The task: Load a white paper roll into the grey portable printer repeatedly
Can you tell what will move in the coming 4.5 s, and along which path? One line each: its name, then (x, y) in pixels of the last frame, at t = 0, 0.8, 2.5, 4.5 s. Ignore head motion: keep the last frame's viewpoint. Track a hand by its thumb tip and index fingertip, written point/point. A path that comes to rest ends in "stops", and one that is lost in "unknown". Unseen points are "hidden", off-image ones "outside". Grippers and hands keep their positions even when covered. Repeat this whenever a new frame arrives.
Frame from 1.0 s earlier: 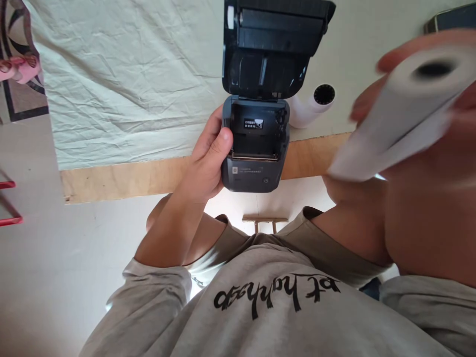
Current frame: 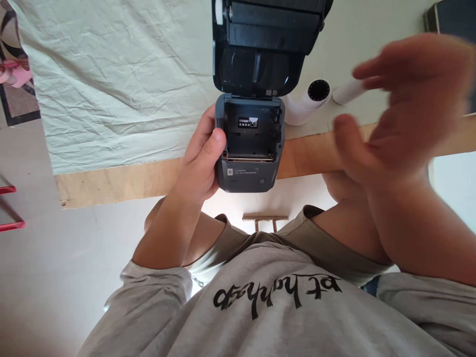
white paper roll with wide black core: (308, 101) (311, 112) hidden (256, 177)
left hand: (209, 125)/(240, 107) (214, 123)/(241, 109) (214, 132)/(238, 110) (240, 178)/(225, 96)
right hand: (341, 114)/(368, 52) (294, 130)/(301, 100) unknown

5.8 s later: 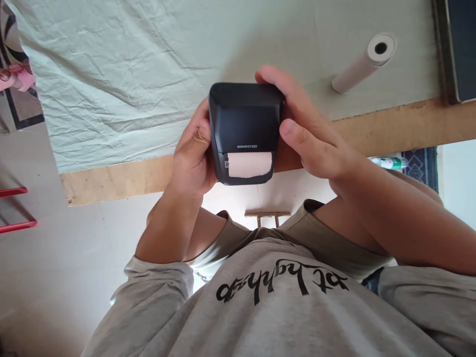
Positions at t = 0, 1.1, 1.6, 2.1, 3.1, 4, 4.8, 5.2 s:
white paper roll with narrow core: (364, 62) (364, 62) (364, 62) (364, 62) (366, 62) (264, 111) (238, 137) (249, 142)
white paper roll with wide black core: (249, 165) (248, 127) (353, 87) (324, 110) (300, 91) stops
left hand: (211, 118)/(225, 114) (207, 121)/(231, 85) (211, 113)/(235, 90) (216, 112)/(236, 89) (216, 111)/(237, 92) (214, 116)/(238, 95) (242, 164)/(219, 88) (248, 176)/(225, 88)
right hand: (280, 129)/(254, 78) (263, 118)/(262, 119) (328, 106)/(312, 84) (292, 123)/(310, 117) (344, 91)/(369, 29) (261, 131)/(256, 112) (244, 174)/(254, 173) unknown

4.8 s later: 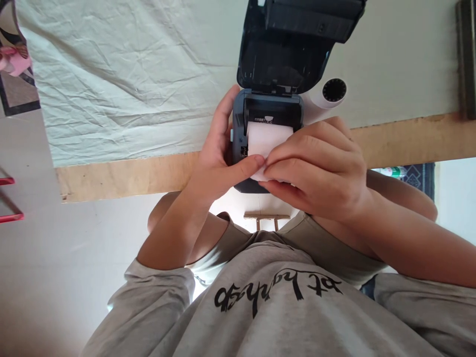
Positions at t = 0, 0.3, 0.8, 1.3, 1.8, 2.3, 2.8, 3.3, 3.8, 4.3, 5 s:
grey portable printer: (264, 135) (271, 135) (271, 138) (274, 143) (273, 143) (274, 143) (270, 138) (269, 137) (271, 137) (270, 134) (268, 133)
white paper roll with narrow core: (269, 142) (275, 147) (275, 173) (270, 185) (268, 182) (270, 182) (269, 174) (268, 174) (269, 173) (272, 169) (271, 168)
left hand: (261, 169)/(241, 86) (264, 181)/(248, 87) (259, 191)/(239, 87) (260, 170)/(258, 108) (263, 162)/(259, 106) (230, 124)/(251, 125) (225, 119)/(246, 121) (221, 121)/(240, 122) (222, 115)/(242, 126) (232, 131)/(246, 132) (230, 134)/(244, 129)

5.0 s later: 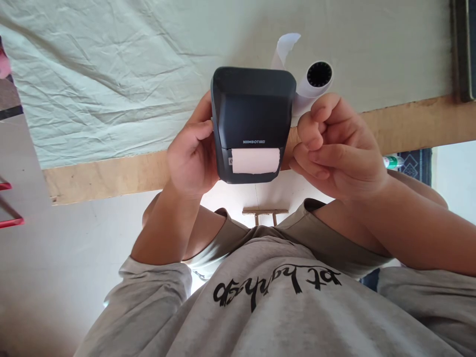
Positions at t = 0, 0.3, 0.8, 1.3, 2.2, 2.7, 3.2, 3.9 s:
white paper roll with narrow core: (255, 161) (255, 161) (256, 160) (256, 159) (252, 118) (253, 124) outside (357, 68)
left hand: (213, 126)/(224, 120) (212, 125)/(223, 123) (215, 122)/(223, 125) (206, 101)/(232, 109) (222, 113)/(236, 91) (221, 114)/(245, 89) (216, 108)/(240, 95) (217, 111)/(240, 95)
right hand: (306, 157)/(320, 124) (305, 154)/(319, 124) (313, 153)/(326, 129) (287, 142)/(290, 132) (311, 55)/(297, 75) (259, 136)/(262, 120) outside (357, 91)/(361, 38)

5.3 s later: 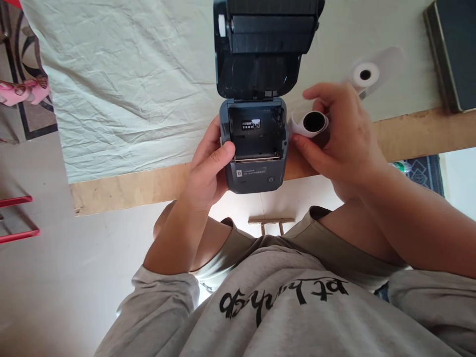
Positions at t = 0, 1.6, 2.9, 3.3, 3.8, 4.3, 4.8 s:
white paper roll with wide black core: (309, 125) (263, 129) (263, 170) (260, 178) (260, 177) (255, 173) (253, 172)
left hand: (233, 132)/(246, 118) (231, 136)/(243, 126) (254, 179)/(237, 113) (244, 157)/(248, 132) (242, 151)/(247, 121) (198, 123)/(242, 123) (193, 121)/(245, 126)
right hand: (299, 138)/(297, 103) (279, 134)/(271, 132) unknown

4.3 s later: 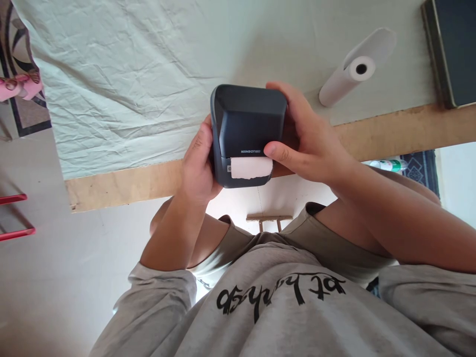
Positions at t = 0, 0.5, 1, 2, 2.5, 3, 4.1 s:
white paper roll with narrow core: (347, 81) (347, 81) (347, 81) (347, 81) (347, 81) (347, 81) (355, 94)
white paper roll with wide black core: (251, 168) (249, 167) (255, 131) (328, 105) (299, 109) stops
left hand: (193, 116)/(237, 117) (188, 114)/(241, 120) (221, 126)/(249, 122) (212, 117)/(239, 104) (207, 119)/(228, 105) (205, 119)/(229, 111) (210, 116)/(232, 105)
right hand: (262, 153)/(261, 90) (260, 168)/(265, 82) unknown

